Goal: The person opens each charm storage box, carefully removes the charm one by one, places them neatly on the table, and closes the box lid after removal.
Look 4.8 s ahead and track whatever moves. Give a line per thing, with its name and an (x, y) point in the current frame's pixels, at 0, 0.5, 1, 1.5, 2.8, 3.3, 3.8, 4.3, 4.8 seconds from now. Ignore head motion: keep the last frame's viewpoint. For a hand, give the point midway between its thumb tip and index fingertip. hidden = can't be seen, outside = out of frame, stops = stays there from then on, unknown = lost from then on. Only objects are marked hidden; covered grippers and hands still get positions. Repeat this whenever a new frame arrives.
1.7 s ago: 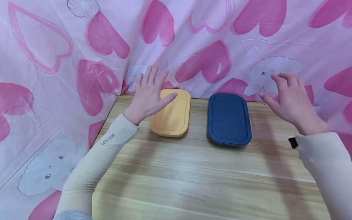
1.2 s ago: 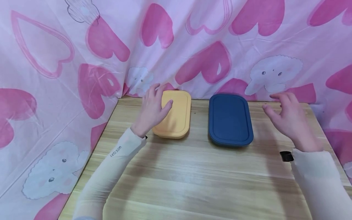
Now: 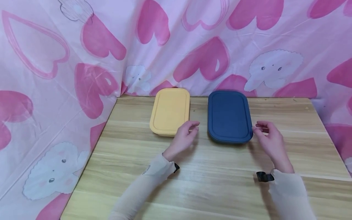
left hand: (199, 126) (205, 129) (210, 128) (211, 128) stops
right hand: (259, 124) (257, 130) (254, 130) stops

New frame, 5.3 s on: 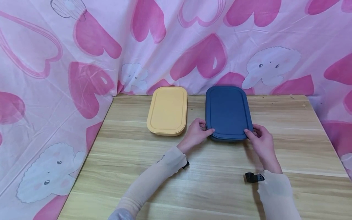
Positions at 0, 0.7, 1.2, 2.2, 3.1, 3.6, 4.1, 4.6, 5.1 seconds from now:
dark blue box lid: (229, 112) (232, 110) (234, 110) (238, 110) (252, 110) (261, 110) (273, 112) (285, 113) (284, 116)
right hand: (251, 127) (255, 127) (256, 126) (261, 127) (276, 127) (287, 129) unknown

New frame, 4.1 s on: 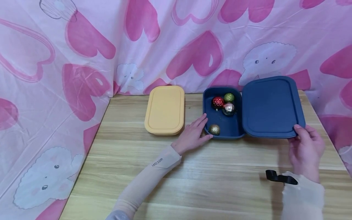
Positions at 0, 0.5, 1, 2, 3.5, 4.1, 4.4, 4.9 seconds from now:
dark blue box lid: (270, 108) (282, 110) (281, 112) (270, 113) (269, 119) (274, 121) stops

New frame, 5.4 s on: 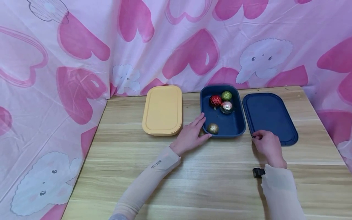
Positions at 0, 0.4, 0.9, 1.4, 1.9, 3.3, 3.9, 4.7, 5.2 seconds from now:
left hand: (209, 126) (209, 127) (210, 126) (210, 126) (209, 127) (196, 123) (142, 122) (144, 125) (145, 125)
right hand: (256, 139) (255, 139) (255, 138) (254, 130) (249, 123) (246, 123) stops

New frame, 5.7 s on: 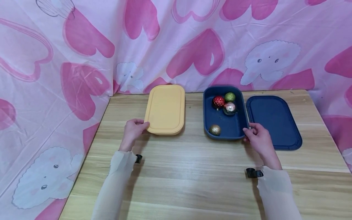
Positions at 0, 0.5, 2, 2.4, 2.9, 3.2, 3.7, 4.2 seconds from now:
yellow box lid: (166, 108) (166, 108) (165, 106) (165, 105) (163, 104) (160, 105) (149, 107) (130, 109)
left hand: (147, 124) (147, 124) (148, 120) (147, 119) (144, 118) (141, 119) (129, 123) (110, 127)

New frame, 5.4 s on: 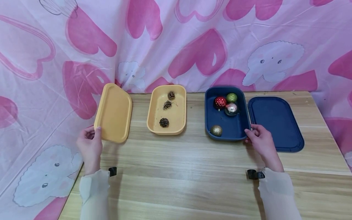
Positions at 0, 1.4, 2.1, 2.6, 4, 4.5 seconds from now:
yellow box lid: (114, 114) (131, 112) (128, 118) (129, 119) stops
left hand: (97, 127) (131, 131) (136, 137) (139, 139) (141, 137) (141, 136)

